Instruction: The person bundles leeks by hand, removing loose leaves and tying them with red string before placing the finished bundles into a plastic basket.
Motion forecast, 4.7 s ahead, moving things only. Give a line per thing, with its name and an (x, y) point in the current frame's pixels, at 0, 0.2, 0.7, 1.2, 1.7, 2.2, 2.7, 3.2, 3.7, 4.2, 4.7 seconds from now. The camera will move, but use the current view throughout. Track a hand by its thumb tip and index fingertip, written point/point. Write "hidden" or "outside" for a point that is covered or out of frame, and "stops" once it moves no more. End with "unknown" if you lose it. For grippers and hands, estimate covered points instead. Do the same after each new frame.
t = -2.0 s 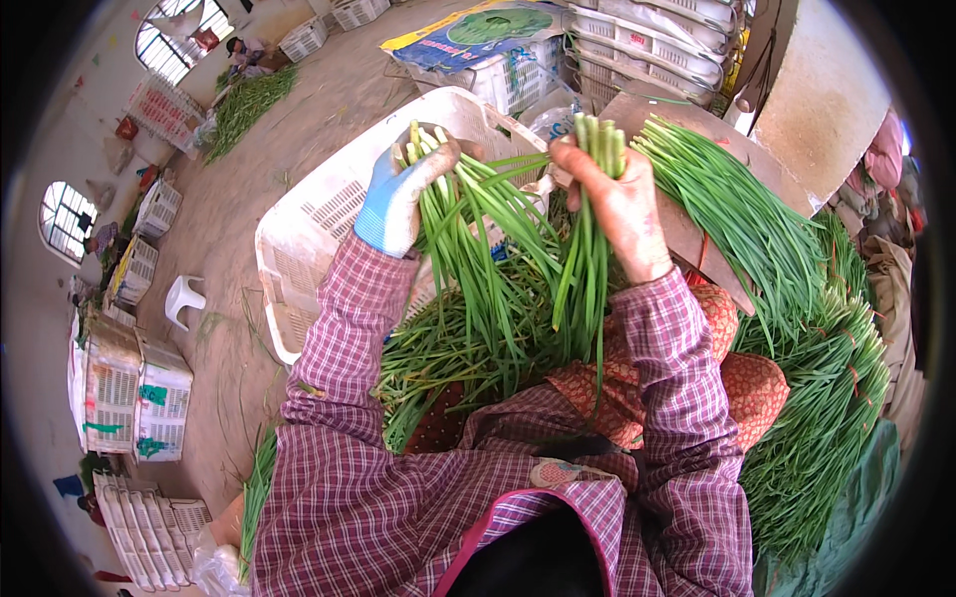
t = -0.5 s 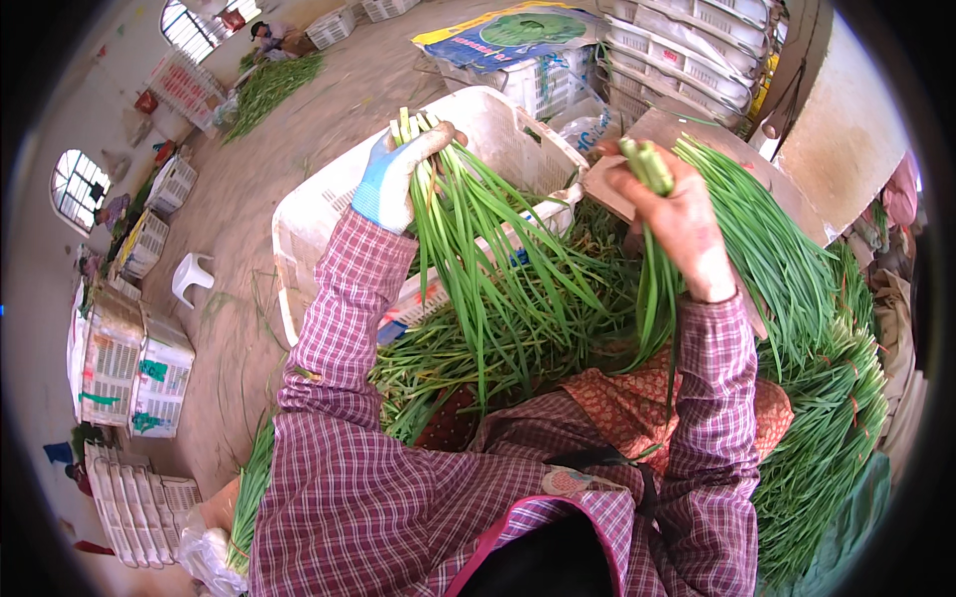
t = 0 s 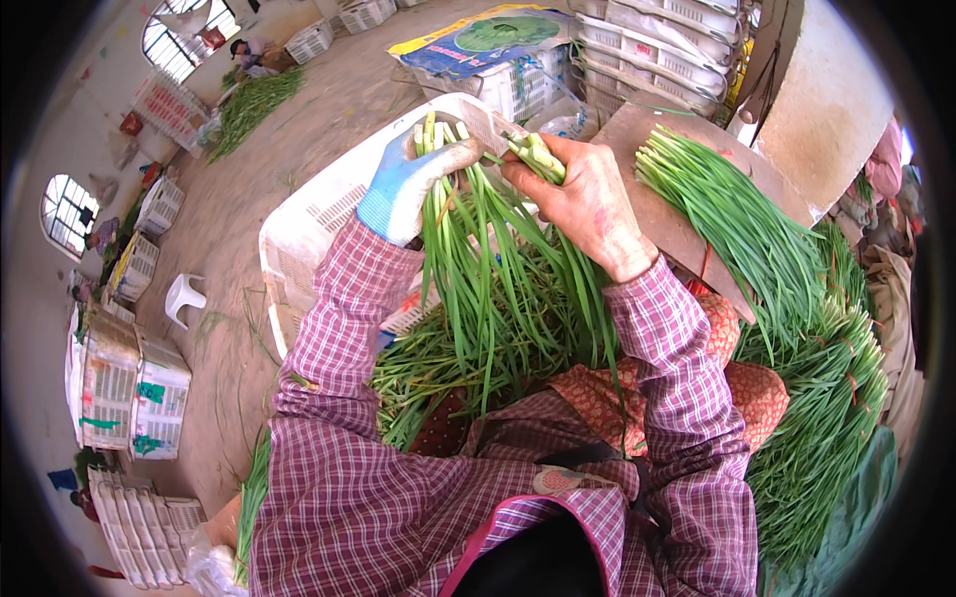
handful of green leeks: (466, 231) (463, 245) (464, 245) (488, 246) (461, 204) (335, 168) (526, 264) (567, 303) (576, 300) (559, 303) (563, 328)
handful of green leeks: (575, 246) (594, 235) (564, 253) (572, 258) (628, 249) (669, 254) (591, 258) hidden hidden hidden hidden
left hand: (468, 145)/(470, 137) (477, 158)/(475, 147) (475, 148)/(483, 140) (486, 129)/(505, 120) (431, 95)/(456, 93) (248, 65)/(280, 43) (481, 112)/(528, 113) (529, 150)/(549, 146) (511, 183)/(540, 170) (529, 226)/(540, 158) (548, 249)/(596, 222)
right hand: (513, 170)/(525, 158) (546, 159)/(557, 147) (500, 195)/(504, 179) (524, 180)/(520, 175) (607, 176)/(616, 169) (662, 176)/(670, 162) (552, 162)/(544, 160) (530, 230)/(538, 197) (556, 223)/(549, 209) (538, 224)/(527, 199) (535, 213)/(530, 194)

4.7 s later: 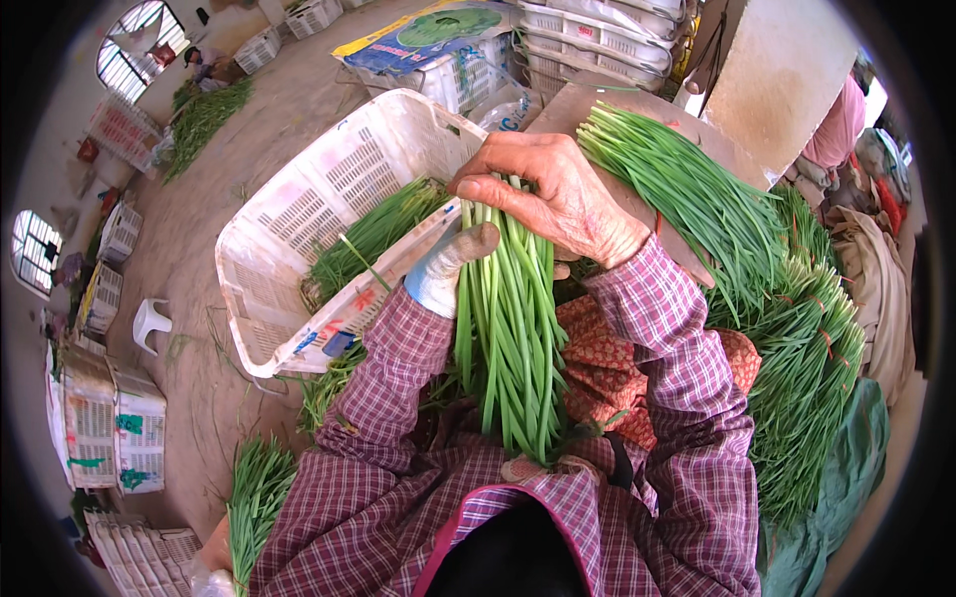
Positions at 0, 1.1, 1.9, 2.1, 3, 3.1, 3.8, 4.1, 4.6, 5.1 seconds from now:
handful of green leeks: (508, 306) (339, 136) (763, 143) (717, 156) hidden hidden hidden hidden hidden hidden
large bundle of leeks: (684, 191) (684, 191) (684, 191) (684, 191) (680, 141) (681, 142) (685, 155) (681, 156) (681, 157) (698, 161)
red string: (659, 224) (659, 224) (659, 224) (659, 224) (659, 224) (659, 224) (659, 224) (659, 224) (664, 114) (642, 159)
left hand: (483, 228)/(534, 199) (250, 38)/(258, 17) outside (609, 44)/(611, 33) (541, 97)/(526, 104) (531, 91)/(517, 97) (619, 183)/(661, 131) (621, 174)/(650, 133) stops
right hand: (466, 194)/(462, 176) (596, 163)/(621, 117) (750, 144)/(751, 98) (709, 162)/(705, 119) (653, 181)/(665, 136) (654, 181)/(666, 136) (654, 175)/(668, 137) (689, 191)/(688, 172) (640, 237)/(639, 230) (640, 154)/(644, 151)

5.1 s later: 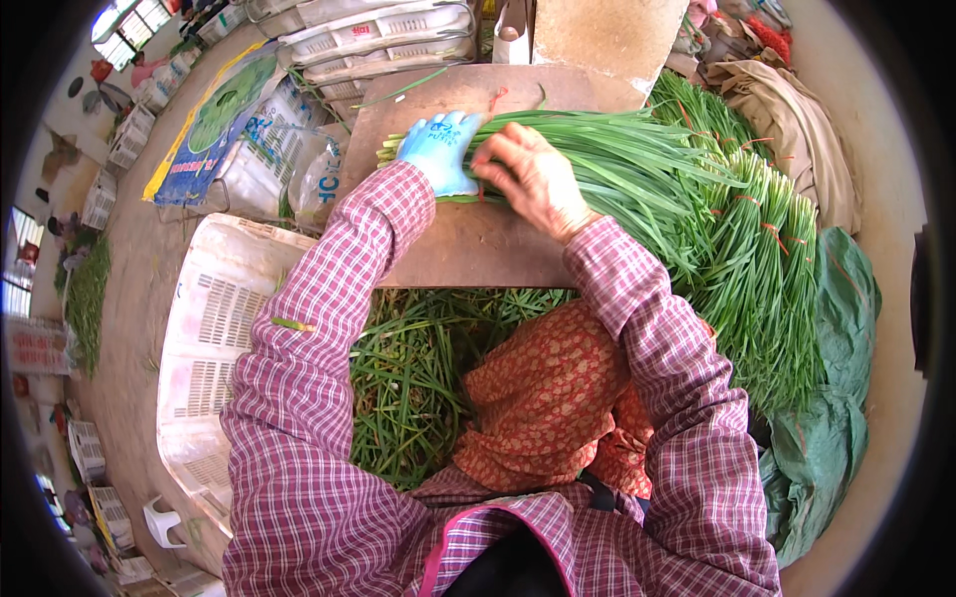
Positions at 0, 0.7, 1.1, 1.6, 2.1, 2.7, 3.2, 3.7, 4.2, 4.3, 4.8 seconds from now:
large bundle of leeks: (560, 161) (566, 156) (560, 166) (565, 160) (564, 164) (560, 156) (593, 157) (595, 154) (601, 222) stops
red string: (482, 187) (513, 92) (509, 95) (486, 179) (492, 177) (497, 157) (486, 189) (497, 176) (545, 247) stops
left hand: (472, 185)/(477, 117) (468, 181)/(472, 113) (495, 191)/(477, 113) (489, 133)/(476, 113) (479, 204)/(475, 124) (474, 113)/(468, 91) (508, 117)/(482, 97) (489, 126)/(482, 123) (514, 217)/(508, 214) (514, 220)/(508, 215) (518, 221)/(517, 210)
right hand: (478, 173)/(482, 165) (466, 218)/(471, 207) (472, 256)/(466, 246) (486, 159)/(492, 153) (486, 148)/(495, 142) (496, 145)/(500, 139) (499, 158)/(503, 149) (502, 160)/(509, 155) (543, 223)/(554, 217) stops

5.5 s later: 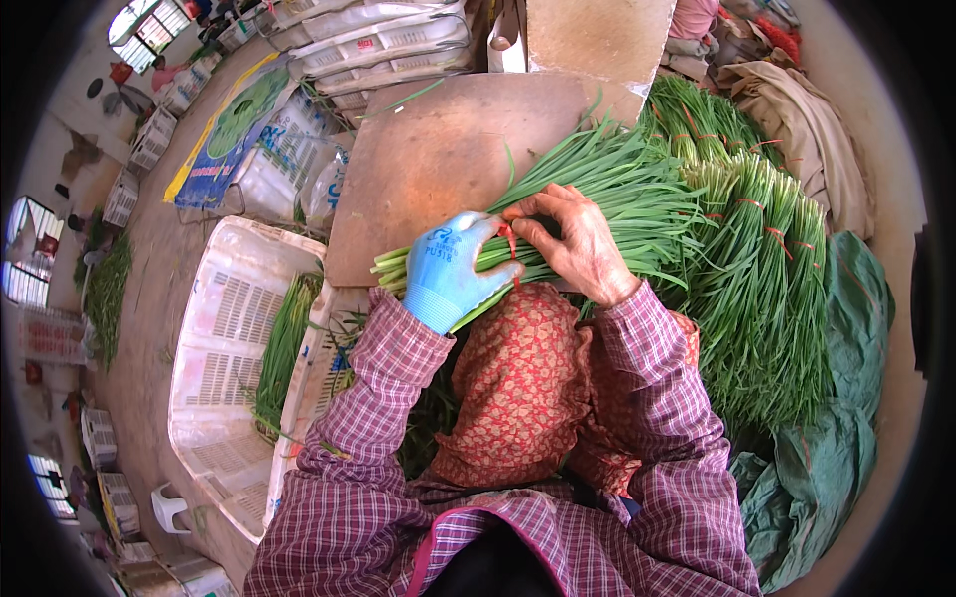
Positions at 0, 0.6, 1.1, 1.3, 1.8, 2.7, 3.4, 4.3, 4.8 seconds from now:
large bundle of leeks: (545, 221) (547, 214) (518, 203) (517, 203) (523, 200) (530, 203) (382, 238) (432, 90) (420, 55)
red string: (511, 243) (504, 230) (470, 179) (472, 175) (482, 143) (502, 152) (426, 220) (465, 179) (478, 91)
left hand: (519, 268)/(497, 225) (487, 283)/(471, 187) (480, 229)/(461, 151) (482, 187)/(448, 134) (488, 159)/(476, 152) (492, 183)/(484, 169) (382, 280)/(492, 279) (400, 192)/(365, 133) (442, 103)/(428, 79)
right hand: (518, 226)/(520, 215) (493, 187)/(497, 189) (482, 123)/(474, 129) (491, 115)/(484, 117) (496, 124)/(490, 127) (496, 162)/(496, 166) (445, 154)/(427, 166) (506, 131)/(492, 137) (504, 56)/(482, 64)

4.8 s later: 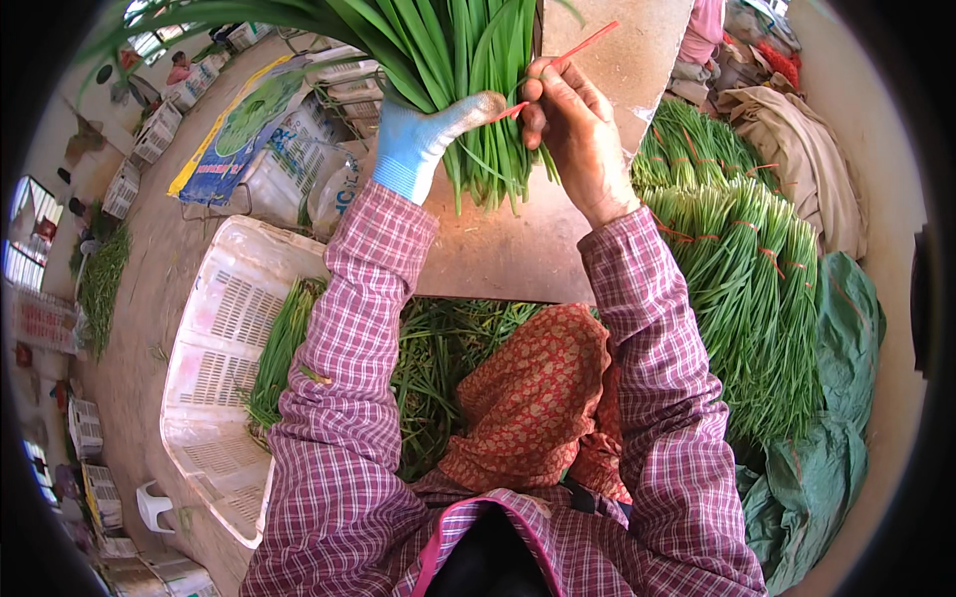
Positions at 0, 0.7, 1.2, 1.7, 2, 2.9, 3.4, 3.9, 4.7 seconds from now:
large bundle of leeks: (463, 67) (550, 141) (573, 181) (568, 202) (566, 204) (584, 198) (582, 205) (575, 173) (818, 353)
red string: (518, 109) (508, 184) (518, 188) (508, 199) (512, 198) (513, 204) (532, 221) (523, 171) (815, 367)
left hand: (479, 116)/(465, 92) outside (462, 259)/(450, 148) (479, 254)/(482, 169) (493, 247)/(488, 175) (524, 244)/(509, 192) (530, 238)/(525, 177) (589, 162)/(639, 131) (834, 441)/(878, 341)
right hand: (546, 78)/(523, 83) (547, 182)/(531, 180) (508, 129)/(499, 136) (504, 137)/(496, 141) (512, 134)/(504, 139) (523, 145)/(515, 148) (538, 276)/(535, 272) (681, 232)/(734, 155) (834, 415)/(865, 400)

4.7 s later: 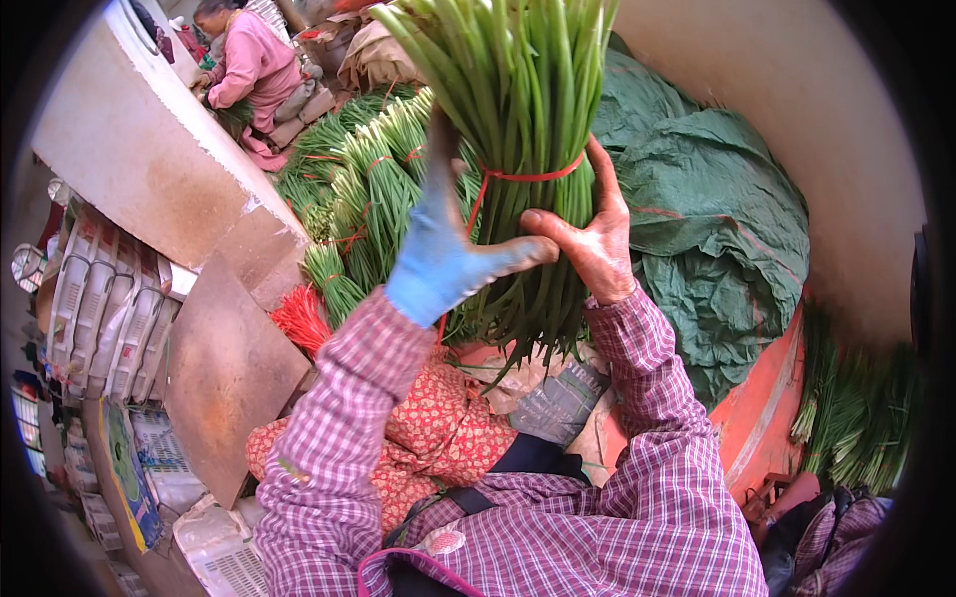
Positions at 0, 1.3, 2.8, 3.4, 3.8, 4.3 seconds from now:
large bundle of leeks: (530, 149) (420, 204) (420, 204) hidden hidden hidden
red string: (515, 176) (368, 167) (368, 167) hidden hidden hidden
red string: hidden hidden (300, 279) (207, 372) (198, 402) (190, 441)
white plastic basket: (224, 552) (224, 552) (224, 552) (224, 552) (224, 552) (288, 576)
left hand: (544, 244)/(447, 106) (290, 490)/(259, 466) (287, 493)/(265, 477) outside outside (278, 546)/(273, 550)
right hand: (520, 218)/(572, 131) (326, 313)/(326, 314) (301, 282)/(303, 284) (185, 354)/(189, 347) (185, 465)/(183, 457) (248, 541)/(247, 530)

